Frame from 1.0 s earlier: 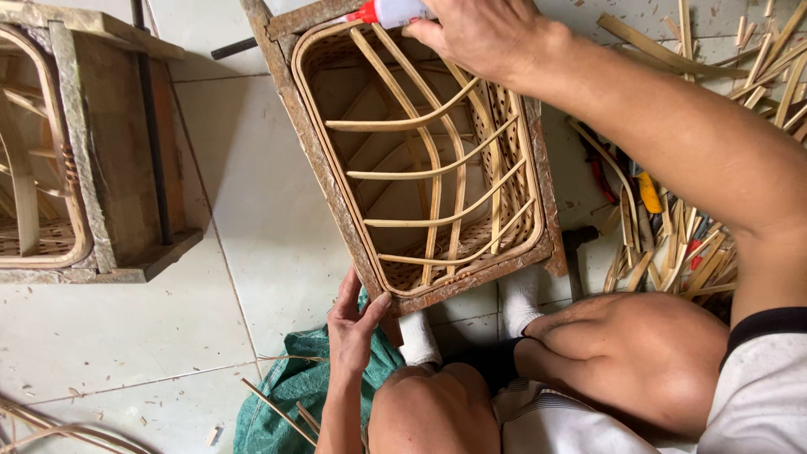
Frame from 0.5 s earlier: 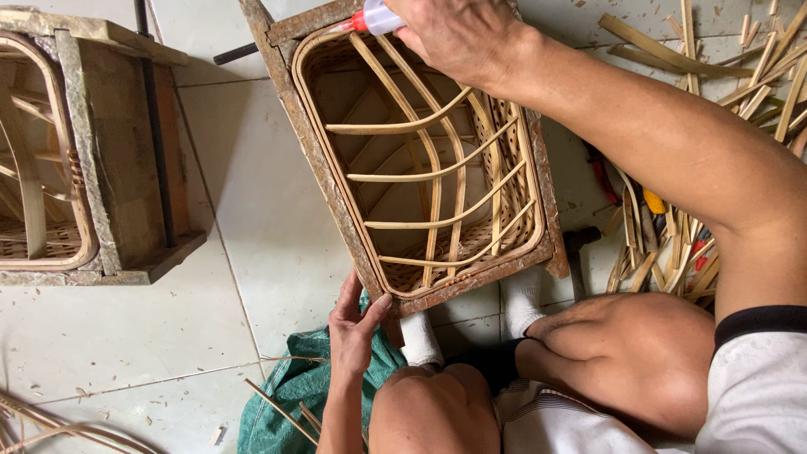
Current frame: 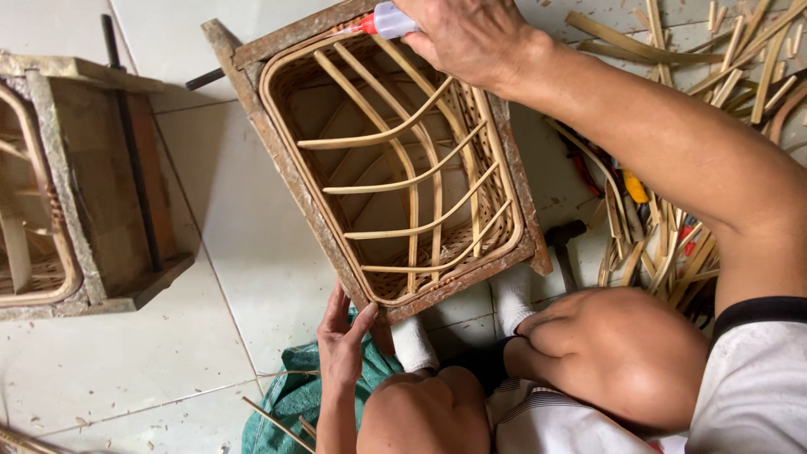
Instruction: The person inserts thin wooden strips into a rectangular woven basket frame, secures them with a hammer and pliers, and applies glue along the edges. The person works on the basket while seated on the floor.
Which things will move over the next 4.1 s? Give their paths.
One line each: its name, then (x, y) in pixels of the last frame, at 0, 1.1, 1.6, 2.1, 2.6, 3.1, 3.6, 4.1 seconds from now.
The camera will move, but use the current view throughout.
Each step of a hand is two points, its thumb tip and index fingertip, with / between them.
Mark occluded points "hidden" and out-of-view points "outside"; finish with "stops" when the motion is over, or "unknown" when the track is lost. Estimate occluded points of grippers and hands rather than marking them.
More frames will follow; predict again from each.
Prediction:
small glue bottle with red nozzle: (392, 20) hidden (489, 107) (484, 109) (490, 137) (507, 179) (522, 232) (538, 273)
left hand: (374, 310)/(347, 275) (367, 316)/(339, 280) (358, 321)/(334, 285) stops

